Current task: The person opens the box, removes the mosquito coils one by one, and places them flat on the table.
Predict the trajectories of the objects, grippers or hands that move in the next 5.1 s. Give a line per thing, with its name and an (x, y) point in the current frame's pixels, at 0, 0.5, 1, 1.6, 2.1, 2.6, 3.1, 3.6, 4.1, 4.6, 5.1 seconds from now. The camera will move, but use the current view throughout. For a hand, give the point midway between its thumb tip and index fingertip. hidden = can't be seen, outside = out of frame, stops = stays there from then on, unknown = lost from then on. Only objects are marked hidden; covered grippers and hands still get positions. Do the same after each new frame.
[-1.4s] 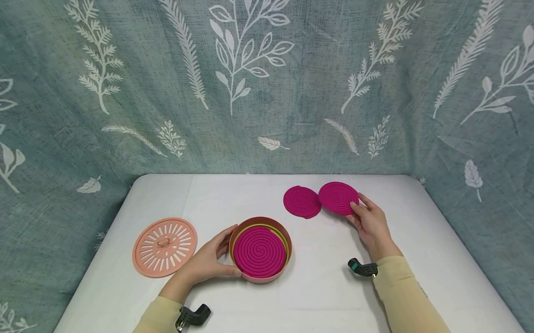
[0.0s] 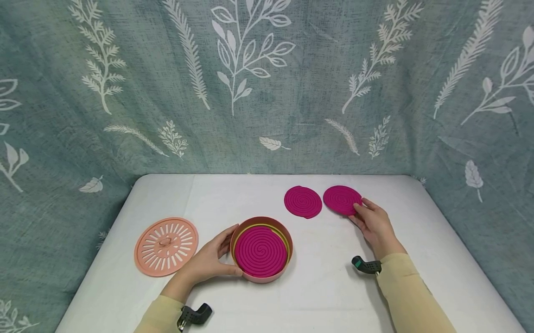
right hand: (361, 200) (364, 199) (370, 201) (362, 197) (337, 201) (316, 205) (300, 208) (287, 214) (275, 224) stops

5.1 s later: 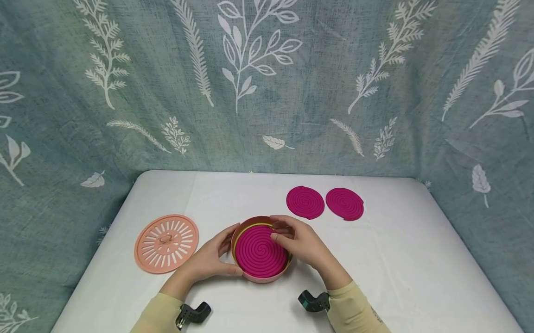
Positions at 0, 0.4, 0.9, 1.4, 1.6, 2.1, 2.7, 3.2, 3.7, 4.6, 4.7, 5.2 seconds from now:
magenta spiral mosquito coil: (260, 250) (260, 249) (261, 247) (261, 247) (261, 247) (261, 247) (262, 243) (268, 233) (288, 221) (322, 211) (324, 211) (340, 208)
right hand: (277, 225) (276, 224) (276, 224) (276, 226) (275, 227) (277, 231) (280, 226) (287, 218) (308, 208) (341, 203) (344, 202) (359, 201)

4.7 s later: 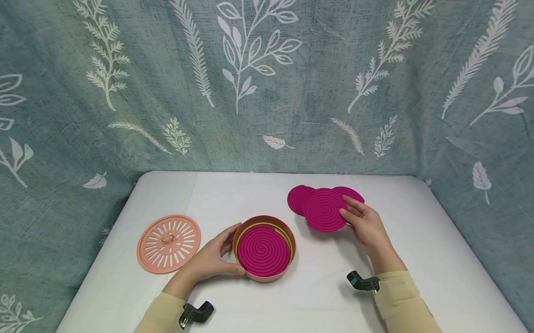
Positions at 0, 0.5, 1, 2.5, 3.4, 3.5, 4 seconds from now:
magenta spiral mosquito coil: (325, 210) (341, 207) (360, 201) (391, 203) (389, 204) stops
right hand: (344, 201) (360, 199) (379, 195) (408, 200) (407, 202) (408, 202) (417, 204)

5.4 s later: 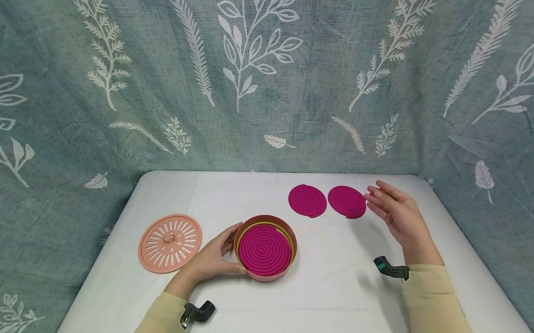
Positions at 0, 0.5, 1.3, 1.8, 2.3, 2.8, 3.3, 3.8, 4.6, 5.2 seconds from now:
magenta spiral mosquito coil: (264, 250) (264, 250) (264, 250) (264, 250) (264, 249) (264, 248) (264, 247) (264, 248) (265, 247) (266, 238)
right hand: (378, 186) (336, 192) (283, 211) (269, 222) (268, 223) (270, 220) (271, 215) (273, 221) (276, 225) (280, 216)

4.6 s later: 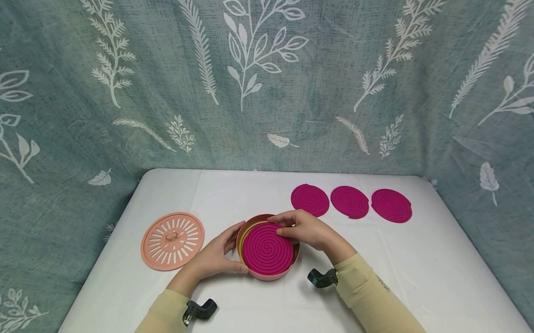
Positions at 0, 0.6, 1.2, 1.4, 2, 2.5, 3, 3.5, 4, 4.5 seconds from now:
magenta spiral mosquito coil: (268, 247) (269, 238) (278, 225) (283, 222) (305, 219) (325, 221) (331, 231) (326, 238) (323, 243) (323, 244)
right hand: (278, 225) (282, 216) (296, 206) (303, 204) (326, 203) (347, 208) (353, 219) (348, 225) (344, 228) (343, 230)

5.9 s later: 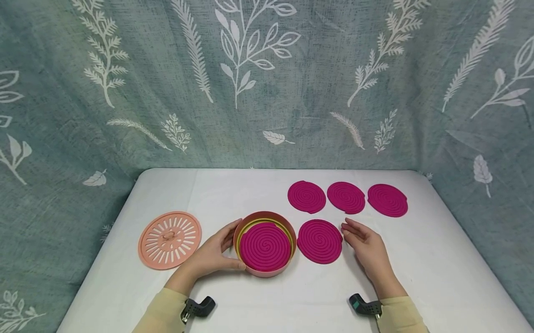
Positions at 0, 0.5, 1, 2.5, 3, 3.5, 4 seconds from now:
right hand: (347, 223) (354, 220) (355, 217) (299, 204) (281, 217) (275, 225) (275, 223)

